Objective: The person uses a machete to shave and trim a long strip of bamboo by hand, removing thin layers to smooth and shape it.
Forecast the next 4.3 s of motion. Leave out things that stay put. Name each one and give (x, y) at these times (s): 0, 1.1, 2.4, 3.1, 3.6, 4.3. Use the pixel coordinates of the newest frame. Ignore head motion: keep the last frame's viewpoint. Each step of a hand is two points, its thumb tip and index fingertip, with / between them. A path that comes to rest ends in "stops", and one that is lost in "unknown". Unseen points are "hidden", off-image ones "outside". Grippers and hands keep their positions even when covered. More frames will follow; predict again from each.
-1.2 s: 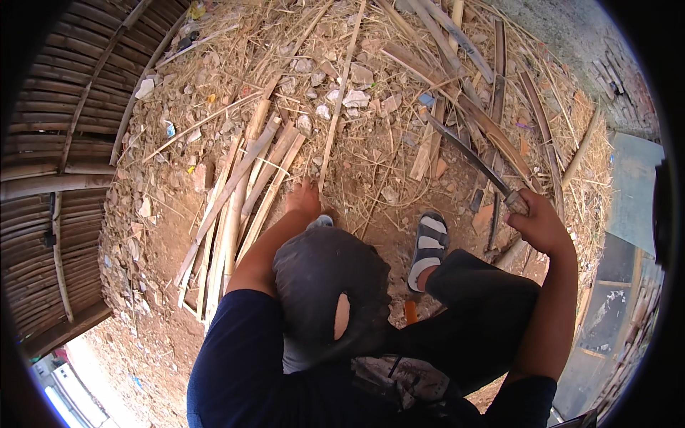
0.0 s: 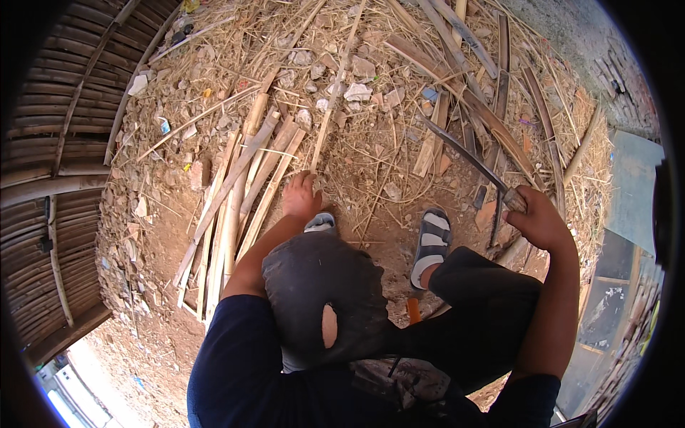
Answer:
machete: (476, 163) (464, 81) (512, 58) (398, 271) (371, 284) (426, 126)
long pale bamboo strip: (337, 86) (356, 72) (525, 42) (224, 108) (176, 284) (193, 121)
left hand: (318, 192)/(314, 176) (276, 217)/(268, 180) unknown
right hand: (510, 217)/(514, 203) (479, 162)/(483, 151) (509, 191)/(524, 162) (474, 272)/(481, 255) (464, 287)/(471, 270) (467, 208)/(477, 168)

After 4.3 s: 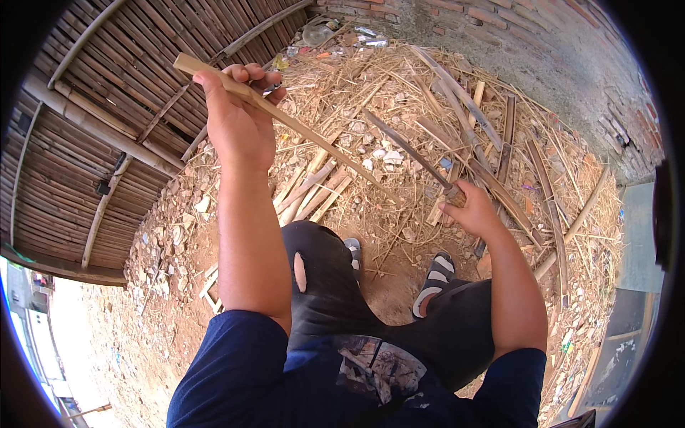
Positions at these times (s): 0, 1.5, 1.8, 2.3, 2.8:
machete: (417, 157) (399, 138) (348, 185) (370, 199) (378, 197)
long pale bamboo strip: (300, 128) (313, 151) (327, 170) (334, 169) (309, 167)
left hand: (196, 74)/(244, 77) (169, 26)/(235, 30) (187, 37)/(240, 66) (159, 65)/(181, 101) (153, 86)/(173, 102)
right hand: (443, 207)/(453, 187) (392, 234)/(400, 230) (359, 241)/(373, 239) (363, 240)/(374, 241) (372, 233)/(384, 230)

